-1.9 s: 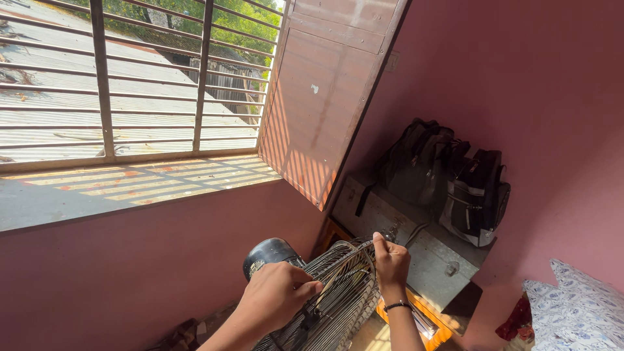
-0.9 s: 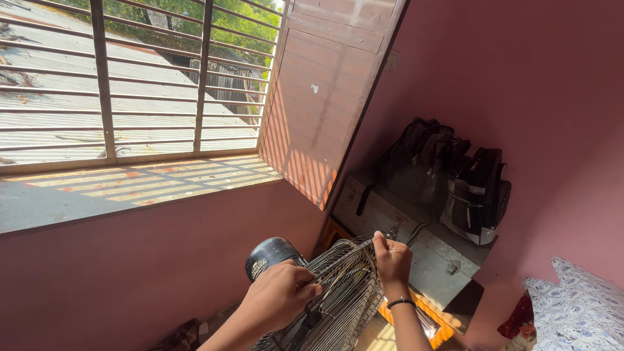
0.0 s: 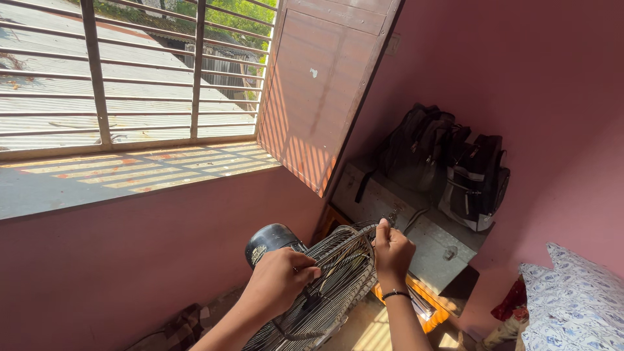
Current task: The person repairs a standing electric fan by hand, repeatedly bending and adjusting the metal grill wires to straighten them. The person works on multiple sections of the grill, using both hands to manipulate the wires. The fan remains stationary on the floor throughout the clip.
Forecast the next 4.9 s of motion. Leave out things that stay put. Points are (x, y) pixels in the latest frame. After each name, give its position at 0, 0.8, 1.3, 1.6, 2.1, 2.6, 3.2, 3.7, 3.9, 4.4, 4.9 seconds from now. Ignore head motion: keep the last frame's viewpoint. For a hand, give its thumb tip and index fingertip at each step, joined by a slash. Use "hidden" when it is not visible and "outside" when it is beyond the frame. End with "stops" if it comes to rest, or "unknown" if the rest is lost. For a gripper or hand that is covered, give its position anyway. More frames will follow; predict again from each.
round metal wire fan grill: (320, 291) (328, 281) (328, 281) (327, 283) (330, 281) (335, 275) (332, 273) (319, 286) (316, 287) (311, 288) (310, 293)
left hand: (318, 270)/(315, 268) (316, 266)/(308, 269) (316, 266)/(306, 269) (314, 266)/(306, 267) (308, 278)/(300, 271) (312, 281)/(301, 265) (308, 274)/(312, 260) (308, 277)/(310, 263) (305, 275)/(307, 261) (302, 274)/(306, 262) (311, 279)/(308, 262)
right hand: (383, 220)/(376, 244) (392, 252)/(390, 259) (394, 255)/(390, 259) (396, 257)/(392, 259) (399, 252)/(396, 256) (411, 241)/(411, 245) (351, 286)/(364, 279) (310, 283)/(351, 279) (307, 282)/(352, 275) (314, 277)/(357, 272) (327, 272)/(361, 270)

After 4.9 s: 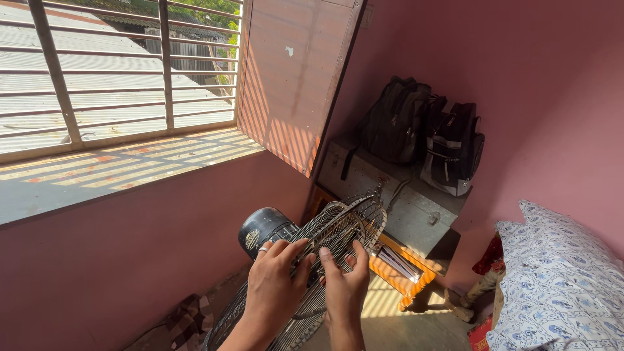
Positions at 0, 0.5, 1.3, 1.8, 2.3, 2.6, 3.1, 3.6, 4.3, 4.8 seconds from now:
round metal wire fan grill: (310, 270) (310, 270) (312, 268) (313, 266) (313, 269) (313, 270) (311, 271) (308, 266) (315, 172) (315, 172)
left hand: (311, 256)/(305, 241) (306, 255)/(306, 245) (305, 255)/(305, 245) (298, 276)/(298, 261) (311, 253)/(306, 261) (313, 252)/(305, 261) (307, 253)/(308, 256) (306, 250)/(302, 257) (223, 169)/(209, 135) (199, 169)/(190, 151)
right hand: (325, 249)/(356, 243) (323, 245)/(353, 242) (321, 246)/(354, 244) (325, 245)/(354, 243) (327, 244)/(356, 242) (326, 247)/(354, 241) (323, 247)/(355, 242) (317, 249)/(346, 235) (223, 157)/(222, 119) (204, 159)/(206, 139)

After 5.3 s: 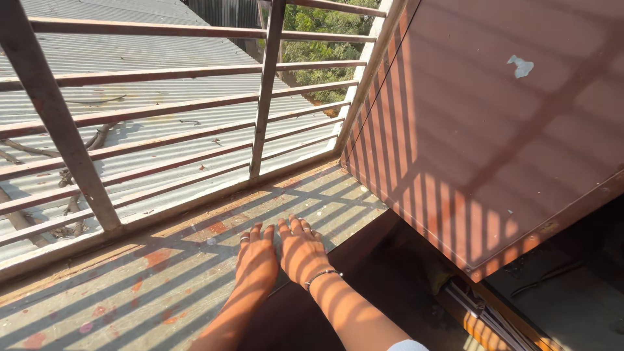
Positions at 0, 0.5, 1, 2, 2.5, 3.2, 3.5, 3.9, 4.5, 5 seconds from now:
left hand: (273, 247)/(271, 224) (269, 251)/(270, 243) (277, 253)/(279, 246) unknown
right hand: (285, 246)/(283, 220) (280, 244)/(278, 239) (301, 249)/(297, 234) unknown

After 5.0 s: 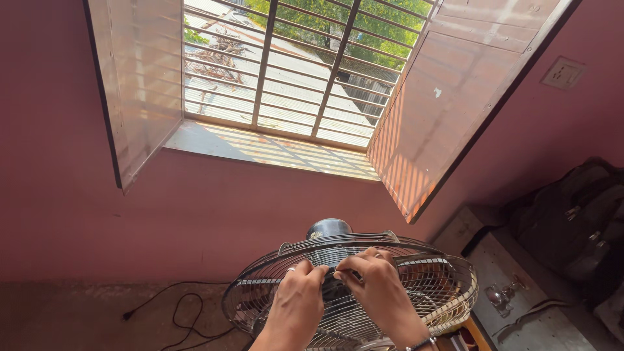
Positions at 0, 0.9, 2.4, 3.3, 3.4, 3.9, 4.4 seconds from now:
round metal wire fan grill: (346, 297) (345, 298) (348, 300) (347, 313) stops
left hand: (317, 281)/(324, 266) (320, 252)/(331, 235) (319, 259)/(326, 252) (331, 269)/(329, 266) (334, 270)/(330, 265) stops
right hand: (337, 276)/(338, 265) (343, 266)/(348, 261) (342, 265)/(342, 257) (339, 265)/(342, 259) (340, 265)/(345, 260) (343, 265)/(338, 258) (396, 252)/(395, 244)

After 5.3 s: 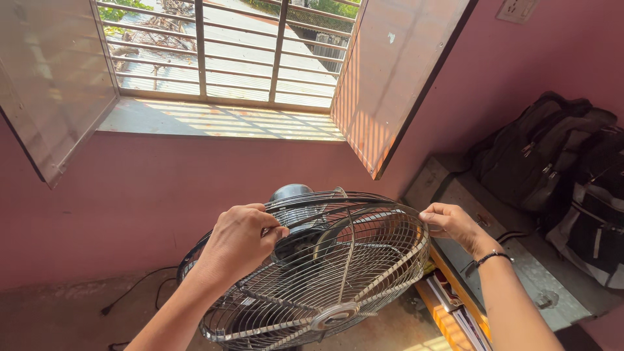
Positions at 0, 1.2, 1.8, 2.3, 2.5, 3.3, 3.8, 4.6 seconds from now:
round metal wire fan grill: (310, 271) (306, 266) (304, 263) (306, 264) (306, 262) stops
left hand: (284, 229)/(281, 232) (289, 216)/(281, 219) (284, 222)/(276, 219) (284, 224)/(272, 225) (283, 223)/(274, 224) (286, 224)/(277, 223) (287, 216)/(274, 225) (285, 212)/(274, 221)
right hand: (422, 213)/(419, 221) (422, 224)/(415, 220) (422, 224)/(415, 221) (423, 224)/(415, 222) stops

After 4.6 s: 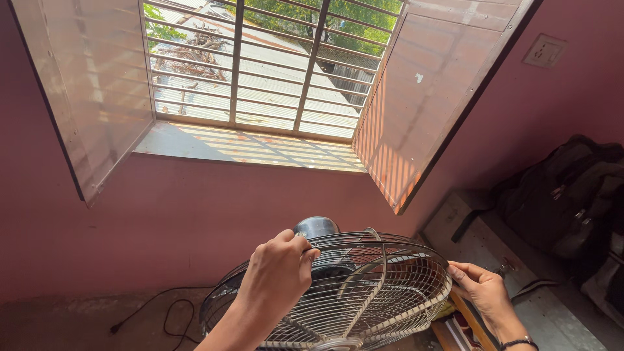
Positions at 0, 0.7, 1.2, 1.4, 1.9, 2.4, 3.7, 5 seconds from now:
round metal wire fan grill: (330, 295) (327, 296) (322, 287) (318, 281) (301, 278) (293, 273) (293, 256) (290, 253)
left hand: (315, 251)/(303, 258) (315, 254)/(308, 254) (313, 264)/(314, 257) (312, 265)/(309, 257) (286, 230)/(299, 232) (304, 236)/(318, 245) (295, 247)/(303, 241) (294, 244)/(300, 242)
right hand: (453, 270)/(445, 268) (323, 257)/(322, 238) (320, 260)/(318, 249) (316, 261)/(318, 250) (312, 259)/(316, 248) (310, 258)/(315, 246) (303, 257)/(308, 246) (303, 259)/(307, 246)

